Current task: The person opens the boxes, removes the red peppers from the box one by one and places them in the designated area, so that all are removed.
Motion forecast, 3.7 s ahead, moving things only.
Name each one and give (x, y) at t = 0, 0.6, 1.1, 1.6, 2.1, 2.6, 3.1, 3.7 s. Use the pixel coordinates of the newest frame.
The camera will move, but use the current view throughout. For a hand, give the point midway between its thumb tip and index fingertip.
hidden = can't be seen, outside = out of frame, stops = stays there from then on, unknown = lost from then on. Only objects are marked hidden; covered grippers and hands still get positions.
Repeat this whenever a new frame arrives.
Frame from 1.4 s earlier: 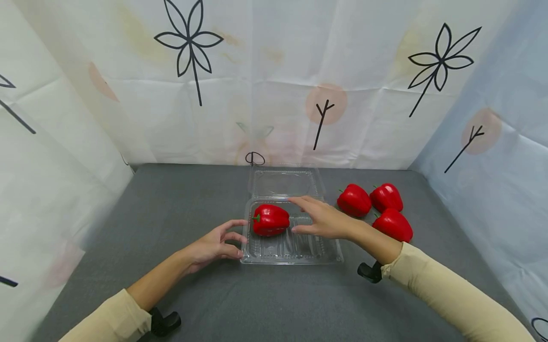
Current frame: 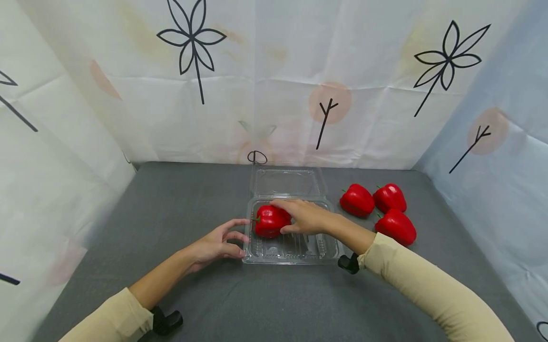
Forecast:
red bell pepper: (273, 221) (287, 223) (304, 215) (319, 207) (344, 206) (364, 211) (366, 224) (359, 231)
right hand: (273, 218) (287, 220) (306, 214) (324, 207) (351, 205) (371, 210) (373, 225) (366, 231)

